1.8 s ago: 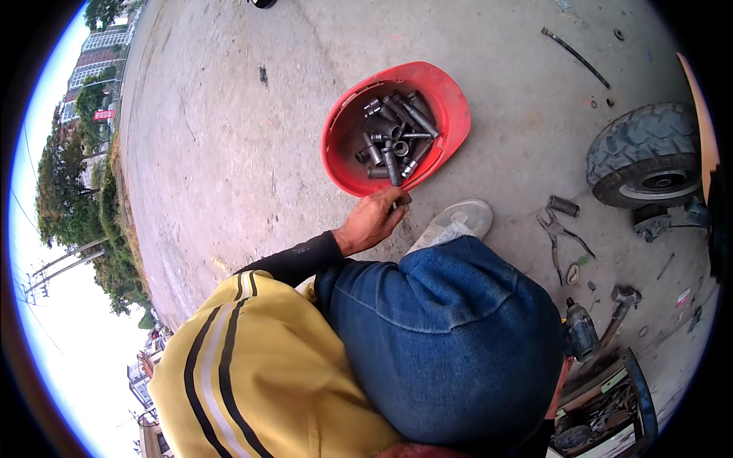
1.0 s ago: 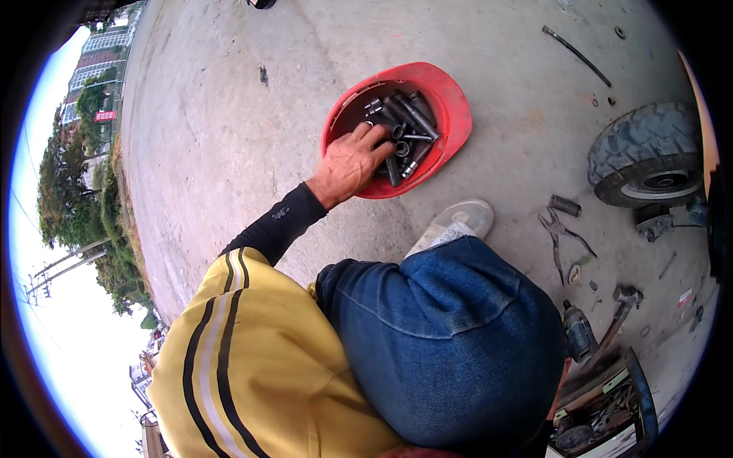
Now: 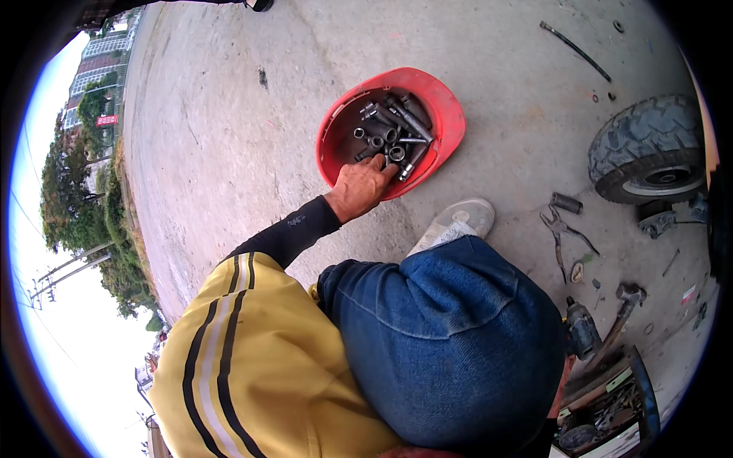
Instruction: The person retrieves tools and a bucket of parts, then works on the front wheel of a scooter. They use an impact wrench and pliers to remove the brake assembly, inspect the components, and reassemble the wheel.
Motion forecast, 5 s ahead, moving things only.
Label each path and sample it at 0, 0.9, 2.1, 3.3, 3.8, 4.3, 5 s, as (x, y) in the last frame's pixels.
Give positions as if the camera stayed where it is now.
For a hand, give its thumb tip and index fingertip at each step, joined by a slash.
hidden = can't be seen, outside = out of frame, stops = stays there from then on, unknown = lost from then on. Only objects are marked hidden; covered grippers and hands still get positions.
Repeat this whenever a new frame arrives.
red hard hat holding sockets: (391, 133) (389, 134) (386, 136) (415, 120) stops
deep steel socket: hidden hidden hidden hidden (449, 174) (614, 253) (580, 265)
cordless impact wrench: (582, 331) (579, 332) (581, 329) (579, 329) (562, 335) (580, 350) (564, 329)
left hand: (381, 181)/(390, 170) (353, 167)/(360, 153) (357, 162)/(353, 154) (356, 147)/(354, 128) (434, 180)/(452, 166) (609, 268)/(622, 250) (596, 271)/(586, 263)
right hand: (555, 336)/(557, 331) (553, 340)/(556, 335) (556, 334)/(557, 329) (559, 331)/(559, 328) (567, 319)/(558, 321) (591, 341)/(583, 330) (557, 315)/(564, 310)

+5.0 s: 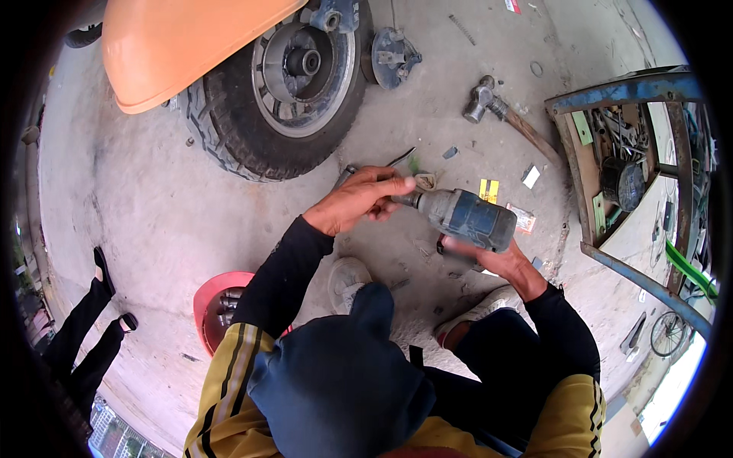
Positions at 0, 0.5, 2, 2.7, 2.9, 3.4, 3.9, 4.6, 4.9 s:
deep steel socket: (400, 196) (474, 130) (498, 136) (496, 140) (495, 140) (494, 147) (465, 164) (473, 184) (471, 181)
cordless impact wrench: (470, 227) (500, 207) (523, 218) (517, 225) (517, 226) (513, 223) (491, 223) (495, 241) (495, 238)
round drum brake plate: (392, 57) (385, 56) (419, 97) (415, 101) (414, 101) (403, 95) (394, 83) (396, 91) (389, 92)
left hand: (411, 178)/(401, 185) (416, 55)/(416, 44) (460, 122)/(462, 102) (457, 126)/(460, 105) (458, 126)/(460, 105) (450, 122)/(450, 101) (426, 112)/(437, 92) (429, 99)/(431, 90) (425, 107)/(427, 96)
right hand: (445, 237)/(451, 219) (503, 174)/(486, 188) (531, 193)/(504, 201) (509, 210)/(499, 204) (512, 210)/(499, 202) (508, 206)/(498, 207) (482, 206)/(479, 208) (491, 219)/(497, 222) (440, 143)/(442, 132)

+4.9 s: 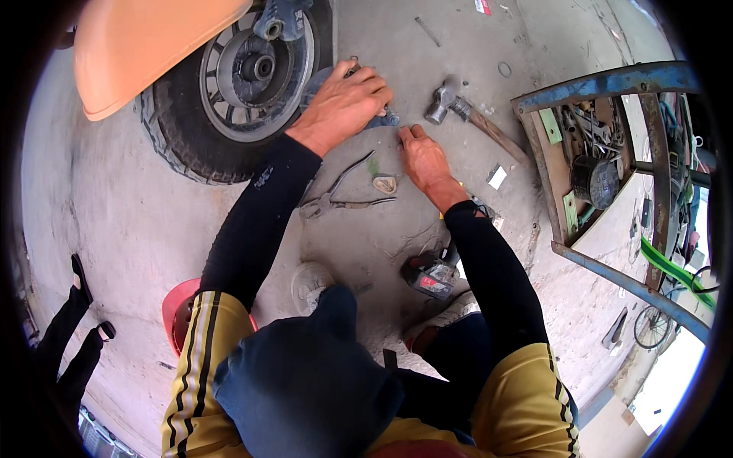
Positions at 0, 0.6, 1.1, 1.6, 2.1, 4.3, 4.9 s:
round drum brake plate: (341, 97) (332, 104) (358, 125) (369, 135) (360, 118) (374, 137) (362, 134)
grey brake cable: hidden hidden hidden hidden hidden (364, 71) (342, 75)
thin coil spring: hidden hidden hidden hidden hidden (416, 146) (393, 149)
left hand: (379, 111)/(381, 100) (373, 115)/(377, 105) (376, 112)/(383, 104) (389, 117)/(396, 107) (388, 140)/(408, 125) (360, 47)/(372, 54) (339, 58)/(350, 59)
right hand: (400, 146)/(402, 136) (405, 87)/(392, 86) (389, 123)/(389, 113) (401, 134)/(402, 121) (393, 146)/(393, 135) (409, 160)/(401, 166) (390, 158)/(387, 158)

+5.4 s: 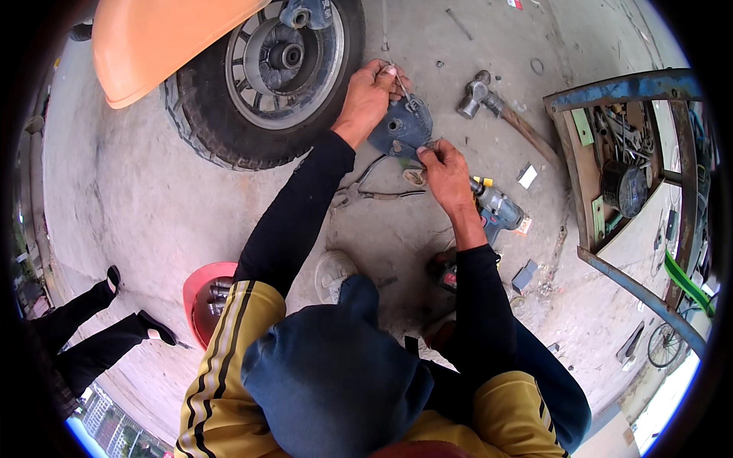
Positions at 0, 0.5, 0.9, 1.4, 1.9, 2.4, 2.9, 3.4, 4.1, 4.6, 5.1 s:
round drum brake plate: (400, 127) (408, 131) (412, 145) (414, 141) (403, 143) (403, 137) (432, 161) (472, 175) (492, 179) (493, 176) (445, 169)
grey brake cable: (393, 73) (372, 69) (385, 48) stops
thin coil spring: (436, 141) (444, 140) (442, 156) (479, 157) (447, 73) (425, 80) stops
left hand: (392, 68)/(401, 73) (387, 76)/(376, 68) (419, 150)/(420, 114) (413, 144)/(426, 116) (405, 143)/(410, 113) (402, 133)/(396, 107) (428, 145)/(432, 136) (412, 173)/(406, 164) (415, 178)/(412, 172) (412, 118)/(396, 95) (461, 214)/(420, 126)
right hand: (423, 151)/(427, 157) (438, 153)/(440, 164) (425, 170)/(423, 180) (462, 160)/(464, 162) (451, 91)/(462, 84) (446, 162)/(456, 135) (449, 145)/(445, 110) (506, 130)/(478, 147) (526, 143)/(498, 157) (536, 144)/(503, 153) (521, 136)/(470, 109)

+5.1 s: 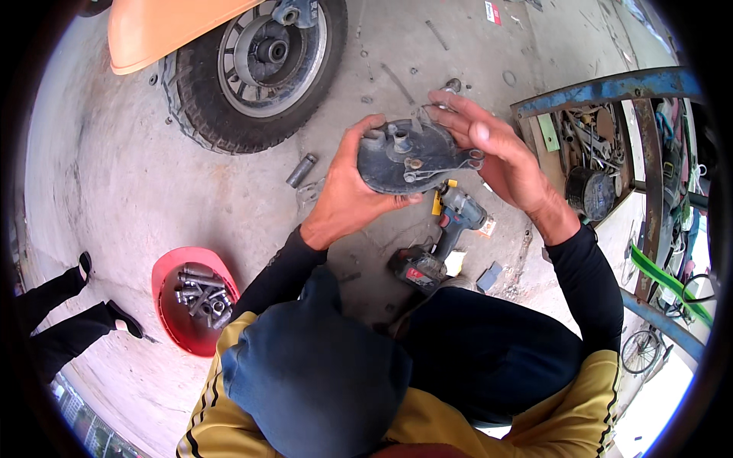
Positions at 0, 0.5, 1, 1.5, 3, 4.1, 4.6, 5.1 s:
round drum brake plate: (407, 157) (417, 190) (394, 177) (403, 190) (402, 199) (366, 193) (388, 208) (356, 190)
left hand: (421, 202)/(386, 120) (423, 233)/(393, 129) (418, 215)/(379, 133) (411, 208)/(392, 161) (399, 205)/(376, 160) (393, 223)/(345, 136) (410, 247)/(368, 144) (371, 198)/(339, 145)
right hand: (474, 123)/(433, 104) (452, 114)/(424, 104) (442, 120)/(417, 105) (439, 118)/(424, 133) (455, 126)/(414, 170) (412, 152)/(394, 136) (423, 131)/(406, 141) (397, 144)/(388, 146)

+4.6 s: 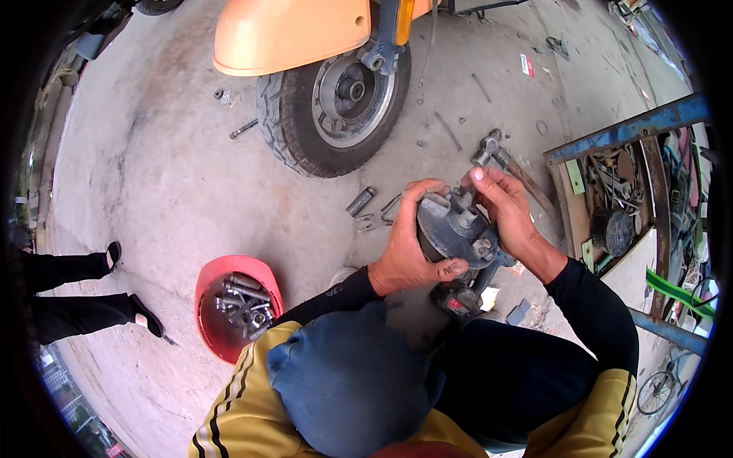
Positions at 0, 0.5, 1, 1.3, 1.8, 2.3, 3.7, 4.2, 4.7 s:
round drum brake plate: (456, 229) (425, 216) (414, 246) (415, 251) (411, 252) (411, 255) (397, 270) stops
grey brake cable: (421, 82) (421, 82) (421, 82) (415, 108) (420, 128) (443, 137) (464, 133) (478, 135) (466, 137)
left hand: (463, 268)/(432, 181) (431, 228)/(401, 182) (427, 265)/(412, 218) (423, 274)/(413, 225) (419, 274)/(409, 225) (417, 275)/(407, 227) (456, 131)/(471, 145) (461, 127)/(476, 142) (451, 128)/(466, 136)
right hand: (477, 173)/(459, 182) (454, 184)/(442, 186) (432, 122)/(435, 108) (417, 116)/(412, 110) (424, 139)/(409, 135) (445, 141)/(425, 134) (469, 158)/(461, 173) (478, 164)/(470, 174) (469, 151)/(462, 164)

